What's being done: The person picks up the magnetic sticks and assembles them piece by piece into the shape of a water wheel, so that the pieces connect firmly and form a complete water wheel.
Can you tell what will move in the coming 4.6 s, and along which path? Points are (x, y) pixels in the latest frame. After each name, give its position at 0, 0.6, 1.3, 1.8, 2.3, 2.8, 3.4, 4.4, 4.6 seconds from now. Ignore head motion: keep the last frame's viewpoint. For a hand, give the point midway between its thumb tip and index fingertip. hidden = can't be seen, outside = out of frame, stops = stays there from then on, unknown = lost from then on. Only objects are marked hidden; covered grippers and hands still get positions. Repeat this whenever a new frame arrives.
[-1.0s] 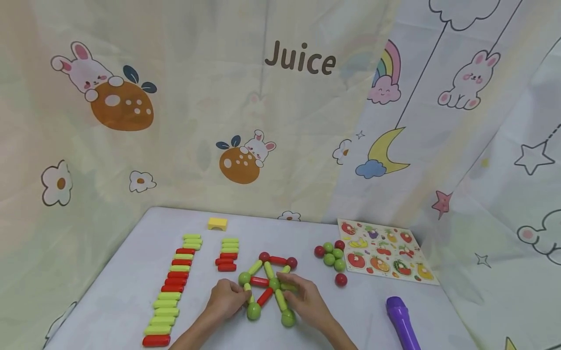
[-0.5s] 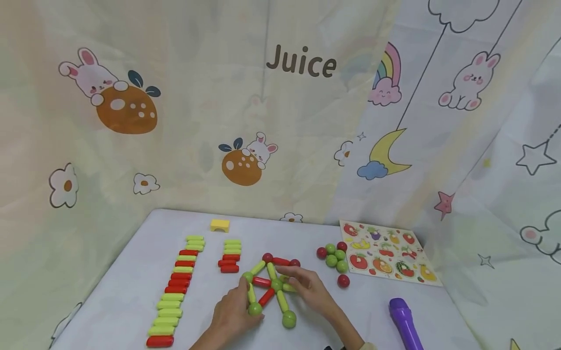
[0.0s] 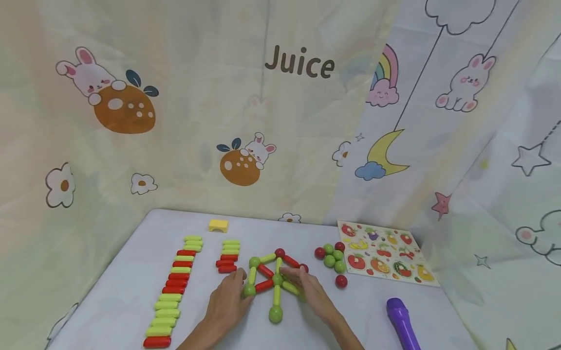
red magnetic stick: (227, 269) (229, 269) (229, 284) (262, 307) (262, 302) (261, 302) (262, 302) (252, 280) (252, 275)
left hand: (250, 291) (227, 281) (228, 296) (264, 315) (266, 311) (276, 324) (281, 326) (249, 301) (247, 294)
right hand: (290, 268) (287, 278) (287, 278) (288, 279) (288, 279) (287, 286) (288, 286) (281, 286) (282, 284)

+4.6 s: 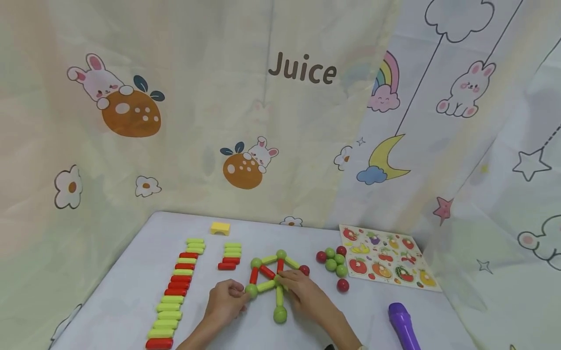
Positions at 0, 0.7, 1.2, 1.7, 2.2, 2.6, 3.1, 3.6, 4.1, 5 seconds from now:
red magnetic stick: (254, 277) (258, 275) (258, 275) (258, 275) (257, 275) (256, 276) (257, 275) (269, 265) stops
red magnetic stick: (227, 267) (227, 267) (231, 266) (231, 279) (256, 305) (257, 304) (255, 302) (253, 282) stops
red magnetic stick: (231, 261) (231, 261) (231, 261) (231, 261) (231, 261) (231, 261) (231, 261) (231, 261) (234, 260) (251, 303)
left hand: (249, 296) (251, 290) (234, 273) (231, 291) (255, 309) (255, 308) (254, 304) (246, 272) (230, 268) (250, 308)
right hand: (283, 287) (277, 292) (273, 294) (275, 299) unknown

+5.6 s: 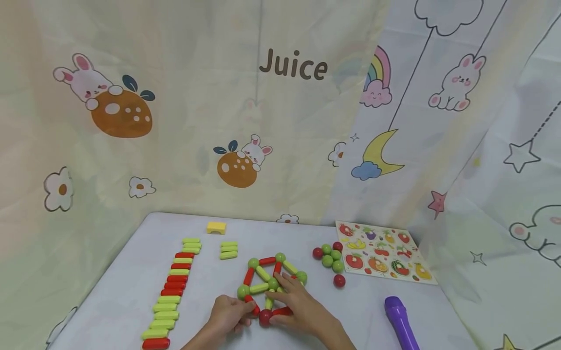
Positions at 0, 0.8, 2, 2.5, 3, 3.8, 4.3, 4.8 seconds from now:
lime green magnetic stick: (229, 255) (229, 255) (229, 255) (232, 256) (229, 256) (276, 276) stops
left hand: (254, 312) (255, 307) (267, 294) (239, 261) (226, 260) (279, 278) stops

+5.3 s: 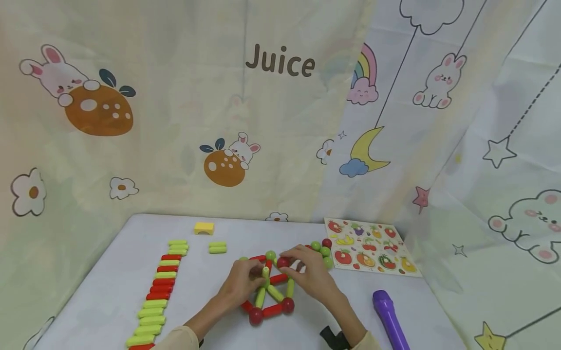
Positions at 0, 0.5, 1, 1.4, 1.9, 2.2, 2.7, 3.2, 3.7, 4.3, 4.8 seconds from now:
red magnetic ball: (283, 263) (268, 263) stops
lime green magnetic stick: (217, 250) (217, 250) (222, 249) (222, 249) (227, 269) (247, 296) (262, 277) stops
lime green magnetic stick: (217, 244) (217, 244) (217, 244) (217, 244) (217, 244) (217, 244) (217, 244) (217, 244) (220, 245) (241, 273) (256, 307)
left hand: (269, 280) (263, 275) (220, 254) (216, 254) (224, 271) (251, 302) (267, 291) (258, 273) (214, 249) (242, 279) (260, 315)
right hand: (284, 267) (264, 265) (269, 268) (266, 272) stops

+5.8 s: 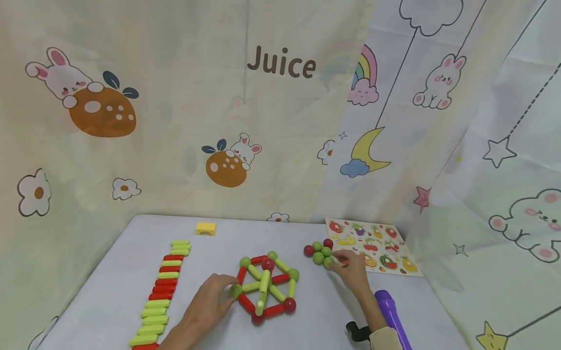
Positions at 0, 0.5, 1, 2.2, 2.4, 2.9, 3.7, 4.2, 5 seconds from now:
red magnetic stick: (259, 260) (258, 260) (257, 264) (255, 266) (243, 274) hidden hidden hidden (239, 297)
red magnetic stick: (241, 276) (241, 278) (242, 284) (240, 287) (239, 301) (254, 322) stops
red magnetic stick: (246, 304) (248, 307) (254, 312) (253, 315) (262, 319) (283, 316) stops
red magnetic ball: (268, 264) (269, 266) (270, 269) (269, 268) (265, 270) (266, 276) stops
lime green magnetic stick: (265, 281) (266, 282) (270, 285) (270, 284) (274, 284) (283, 280) stops
lime green magnetic stick: (259, 307) (262, 310) (268, 316) (270, 315) (282, 312) (297, 296) stops
green magnetic ball: (329, 262) (329, 265) (275, 307) (273, 303) (285, 300) (300, 284) stops
left hand: (240, 296) (241, 304) (246, 312) (243, 279) (238, 291) (256, 298) (270, 291) (269, 290) (171, 289)
right hand: (333, 261) (329, 266) (274, 308) (293, 305) (295, 293) (291, 271) (302, 290) (302, 295) (302, 308)

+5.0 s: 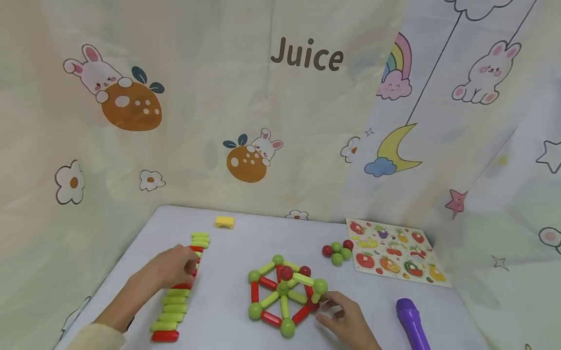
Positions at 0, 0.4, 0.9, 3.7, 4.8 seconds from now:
red magnetic stick: (165, 336) (166, 336) (179, 339) (284, 286) (284, 286)
lime green magnetic stick: (164, 327) hidden hidden hidden (287, 319)
left hand: (191, 279) (167, 341) (184, 347) unknown
right hand: (318, 310) (319, 312) (319, 310) (311, 300) (337, 263)

